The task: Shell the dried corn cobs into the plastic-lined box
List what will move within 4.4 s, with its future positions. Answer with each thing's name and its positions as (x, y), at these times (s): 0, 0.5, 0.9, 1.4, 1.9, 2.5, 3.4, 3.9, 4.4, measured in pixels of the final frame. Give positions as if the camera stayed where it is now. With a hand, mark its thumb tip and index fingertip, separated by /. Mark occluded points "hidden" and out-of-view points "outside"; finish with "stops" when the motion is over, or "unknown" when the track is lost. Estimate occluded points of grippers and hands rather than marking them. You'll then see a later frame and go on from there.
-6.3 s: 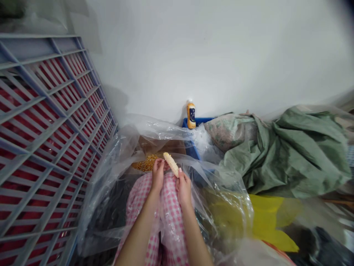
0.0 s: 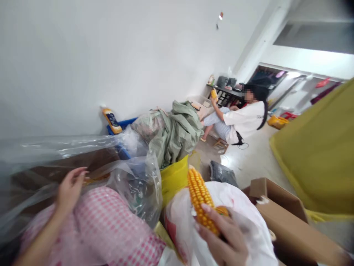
yellow dried corn cob: (202, 202) (82, 184) (60, 159) (68, 165) (68, 170) (55, 175) (53, 178) (47, 180) (62, 175)
green-handled screwdriver: hidden hidden hidden (71, 198) (69, 201) (65, 204) (69, 194) (72, 189) hidden
left hand: (87, 173)/(90, 168) (58, 174)/(89, 170) (37, 152)/(59, 149) (42, 164)/(60, 161) (61, 170)/(68, 166) (40, 175)/(62, 174) (31, 182)/(53, 175) (22, 187)/(46, 176) (42, 181)/(59, 173)
right hand: (206, 231)/(197, 229) (101, 208)/(82, 210) (63, 167)/(66, 167) (80, 165)/(58, 177) (77, 170)/(67, 181) (55, 184)/(58, 186) (55, 187)/(56, 184) (57, 187)/(58, 183) (67, 182)/(63, 183)

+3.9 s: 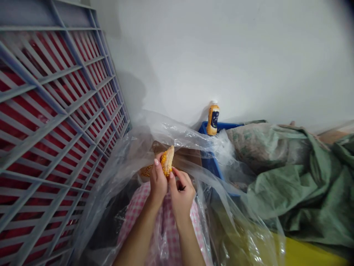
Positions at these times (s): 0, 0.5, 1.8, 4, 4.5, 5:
yellow dried corn cob: (167, 161) (176, 163) (187, 166) hidden hidden (178, 165)
green-handled screwdriver: (180, 186) hidden hidden (195, 176) (194, 181) (192, 186)
left hand: (155, 160)/(166, 154) (166, 162)/(173, 156) (175, 163)/(183, 165) unknown
right hand: (172, 175)/(171, 168) (179, 175)/(173, 170) (179, 169)/(182, 182) (193, 170)/(185, 174) unknown

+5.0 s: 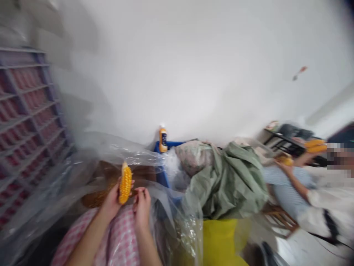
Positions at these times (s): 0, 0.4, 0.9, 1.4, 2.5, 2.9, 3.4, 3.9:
yellow dried corn cob: (126, 183) (114, 187) (123, 167) (134, 155) (137, 153) (128, 181) (124, 188) (123, 190)
green-handled screwdriver: (138, 200) (136, 203) (142, 189) (146, 181) (152, 168) (146, 191) (137, 201) (130, 194)
left hand: (122, 182)/(128, 177) (108, 178)/(120, 182) (108, 154)/(125, 160) (128, 144)/(135, 141) (126, 139)/(132, 138) (125, 164)/(132, 165) (122, 170)/(132, 174) (119, 171)/(132, 176)
right hand: (138, 190)/(136, 192) (138, 191)/(136, 193) (137, 190)/(135, 195) (137, 180)/(142, 170) (144, 166)/(138, 170) (141, 195)/(136, 196) (136, 201)/(135, 205) (131, 193)/(130, 195)

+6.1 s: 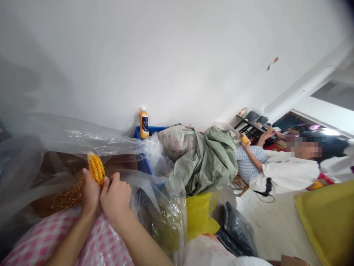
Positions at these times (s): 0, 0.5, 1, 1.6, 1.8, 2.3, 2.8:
yellow dried corn cob: hidden hidden (108, 161) (108, 149) (99, 150) (101, 171) (99, 174)
green-handled screwdriver: hidden (109, 182) (112, 187) (117, 194) (117, 191) (118, 183) (112, 180)
right hand: (107, 181)/(110, 183) (107, 184)/(105, 181) (119, 175)/(112, 188) (119, 188)/(113, 200) (120, 188)/(115, 200) (114, 182)/(114, 191) (107, 178)/(108, 190)

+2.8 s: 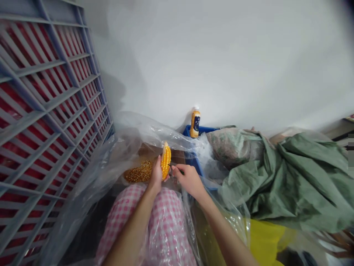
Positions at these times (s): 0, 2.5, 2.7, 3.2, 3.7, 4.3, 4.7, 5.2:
yellow dried corn cob: (165, 161) (164, 167) (167, 166) (162, 167) (166, 165) (160, 166) (165, 166) (166, 166)
green-handled screwdriver: (177, 170) (175, 172) (174, 169) (173, 167) (173, 165) (173, 164) stops
left hand: (161, 156)/(168, 163) (156, 162)/(168, 167) (160, 161)/(168, 166) (155, 161)/(163, 165) (158, 161)/(165, 165) (152, 163)/(162, 166) (157, 161)/(169, 166) (161, 162)/(166, 166)
right hand: (174, 167)/(173, 178) (175, 171)/(176, 179) (173, 166)/(175, 173) (170, 171)/(167, 177) (173, 165)/(174, 172) (167, 170)/(167, 176) (181, 162)/(184, 171) (176, 161)/(177, 169)

